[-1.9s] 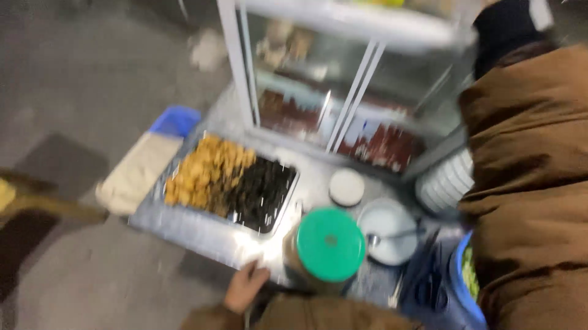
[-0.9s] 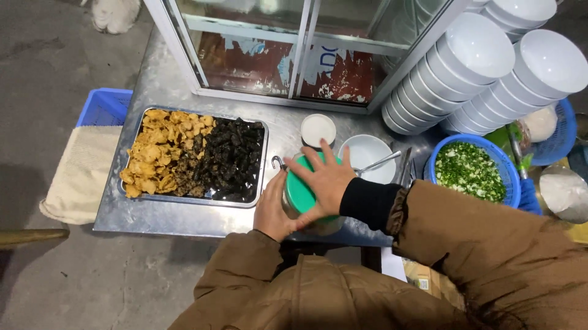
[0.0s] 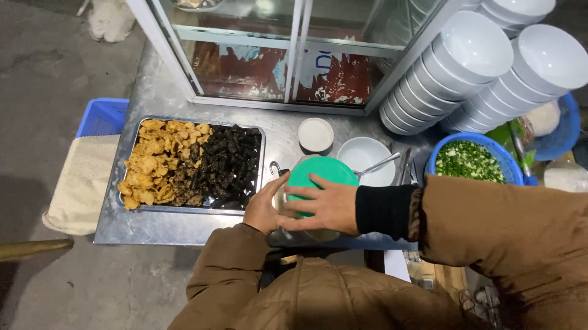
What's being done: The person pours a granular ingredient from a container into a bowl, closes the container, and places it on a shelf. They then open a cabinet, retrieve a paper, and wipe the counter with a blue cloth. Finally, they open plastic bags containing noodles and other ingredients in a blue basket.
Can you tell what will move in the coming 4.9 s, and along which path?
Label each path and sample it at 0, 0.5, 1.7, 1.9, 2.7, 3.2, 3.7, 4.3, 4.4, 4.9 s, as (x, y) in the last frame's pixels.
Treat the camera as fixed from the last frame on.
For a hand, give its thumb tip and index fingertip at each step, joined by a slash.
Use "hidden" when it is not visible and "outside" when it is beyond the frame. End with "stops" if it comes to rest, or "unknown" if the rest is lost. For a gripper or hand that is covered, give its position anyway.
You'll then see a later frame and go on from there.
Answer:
clear plastic jar of granules: (312, 209) (316, 202) (311, 201) (312, 198) (313, 205) (337, 203) (397, 208) (407, 206) stops
green jar lid: (322, 187) (406, 200) (349, 211) stops
left hand: (300, 225)/(287, 175) (306, 227)/(279, 175) (316, 233)/(281, 182) (317, 232)/(281, 182) (308, 217)/(280, 179) (337, 221)/(309, 179) (397, 216)/(355, 198) (393, 202)/(372, 206) (395, 199)/(374, 206) (382, 197)/(382, 206)
right hand: (326, 227)/(283, 223) (430, 198)/(415, 170) (348, 217)/(346, 185) (343, 215)/(344, 188) (353, 201)/(351, 207) (374, 191)/(368, 202) (435, 203)/(439, 193) (446, 189)/(445, 179) (444, 185)/(444, 176) (444, 180)/(440, 170)

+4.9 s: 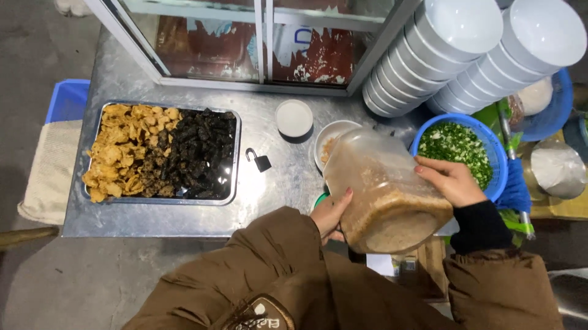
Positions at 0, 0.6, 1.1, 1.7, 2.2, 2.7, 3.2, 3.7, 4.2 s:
clear plastic jar of granules: (384, 191) (391, 190) (387, 188) (391, 192) (392, 190) (390, 216) (325, 197) (277, 205) (276, 205)
green jar lid: (321, 201) (321, 201) (321, 201) (321, 201) (321, 201) (321, 201) (321, 201) (339, 216) (336, 217)
left hand: (354, 189)/(357, 197) (357, 188)/(361, 197) (355, 183)/(359, 199) (356, 183)/(356, 196) (364, 191)/(357, 183) (368, 230)/(341, 189) (278, 177)/(297, 171) (234, 194)/(247, 184) (223, 199)/(229, 186)
right hand: (420, 170)/(418, 159) (426, 172)/(424, 161) (423, 168)/(421, 158) (426, 166)/(424, 156) (432, 180)/(430, 166) (433, 231)/(427, 212) (360, 231)/(367, 197) (333, 213)/(334, 199) (358, 211)/(364, 208)

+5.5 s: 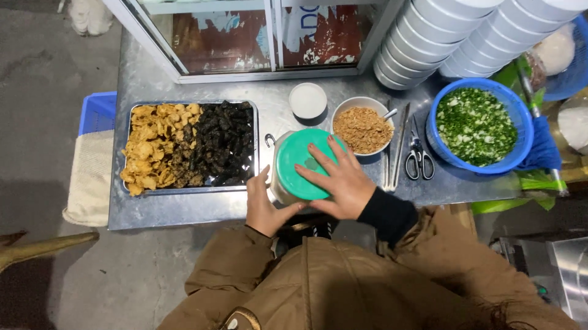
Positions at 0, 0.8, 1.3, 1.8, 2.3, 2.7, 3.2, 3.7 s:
clear plastic jar of granules: (301, 179) (319, 172) (321, 166) stops
metal spoon: (390, 115) (390, 115) (390, 115) (390, 115) (390, 115) (382, 107) (373, 97) (390, 102)
left hand: (305, 208)/(269, 168) (315, 196)/(281, 139) (317, 193)/(283, 140) stops
right hand: (308, 206)/(296, 170) (406, 141)/(409, 135) (372, 153)/(389, 139) (382, 149)/(388, 112) (401, 108)/(405, 104) (386, 101)/(386, 99) (372, 95)/(369, 95) (405, 89)/(401, 93)

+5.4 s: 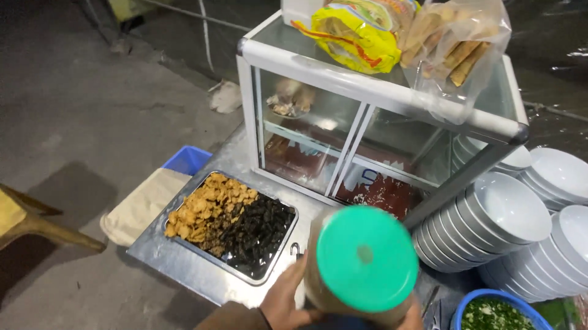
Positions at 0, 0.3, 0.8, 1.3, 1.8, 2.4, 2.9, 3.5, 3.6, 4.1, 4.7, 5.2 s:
clear plastic jar of granules: (354, 280) (322, 177) outside outside outside (287, 10) hidden hidden hidden hidden hidden hidden
green jar lid: (366, 258) (323, 122) outside hidden hidden hidden hidden hidden hidden hidden hidden hidden
white serving bowl: (380, 283) (380, 283) (380, 283) (380, 283) (380, 283) (380, 283) (380, 283) (383, 286) (384, 286) (383, 290) (352, 323) (336, 270)
small white-lidded container: (344, 238) (344, 238) (344, 238) (344, 238) (344, 238) (344, 238) (344, 238) (348, 241) (349, 243) (360, 248) (396, 256) (387, 251)
left hand: (325, 314)/(311, 248) (292, 252)/(252, 175) (230, 39)/outside (248, 57)/(246, 51) (266, 23)/outside (281, 26)/outside unknown
right hand: (362, 328)/(390, 301) (348, 221)/(381, 198) outside (448, 215)/(470, 202) (420, 267)/(432, 255) (406, 264)/(413, 253) (411, 329)/outside (400, 318)/(411, 312) (397, 315)/(411, 310) (402, 311)/(406, 310) outside (350, 287)/(357, 285)

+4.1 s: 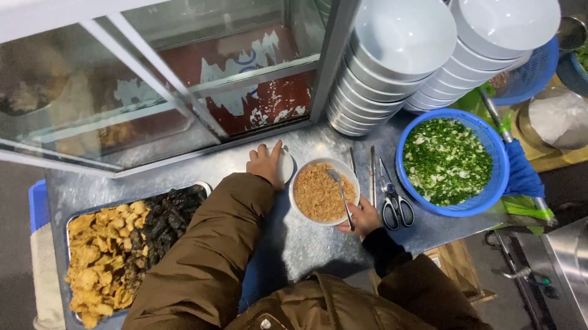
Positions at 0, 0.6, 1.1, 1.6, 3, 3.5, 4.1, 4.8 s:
white serving bowl: (324, 192) (318, 230) (276, 201) (257, 162) (265, 178) hidden hidden hidden
small white-lidded container: (283, 166) (318, 149) (308, 151) (308, 151) hidden hidden hidden hidden
black padlock: (241, 227) (241, 227) (241, 227) (241, 227) outside (293, 324) outside outside
wooden cabinet door: hidden hidden hidden hidden (188, 313) (188, 313) (189, 301) (192, 299)
wooden cabinet door: hidden hidden hidden hidden (298, 280) (298, 280) (298, 280) (310, 305)
left hand: (284, 186)/(279, 141) (321, 181)/(315, 130) (205, 279)/(201, 269) (175, 319)/(170, 319) outside (252, 316)/(251, 316) (255, 287)/(257, 290) (251, 285)/(257, 281)
right hand: (348, 203)/(352, 194) (341, 238)/(342, 227) (296, 211)/(302, 200) (278, 190)/(281, 189) outside outside outside/(262, 318) outside/(290, 329)

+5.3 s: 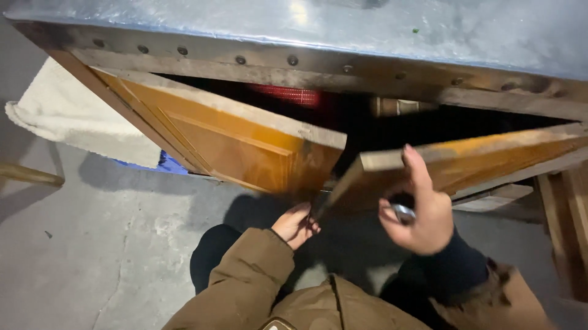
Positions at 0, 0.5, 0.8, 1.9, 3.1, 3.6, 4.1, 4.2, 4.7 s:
black padlock: (401, 210) (393, 178) (358, 205) (346, 185) (339, 192) hidden hidden hidden hidden
wooden cabinet door: (450, 170) (444, 155) stops
left hand: (311, 205)/(309, 211) (334, 177)/(330, 184) (328, 172)/(331, 180) (336, 182)/(335, 180) (318, 220)/(315, 221) unknown
right hand: (385, 202)/(408, 149) (374, 175)/(409, 118) (348, 203)/(352, 195) (341, 188)/(353, 195) (341, 216)/(341, 197) (441, 233)/(436, 232) outside outside unknown

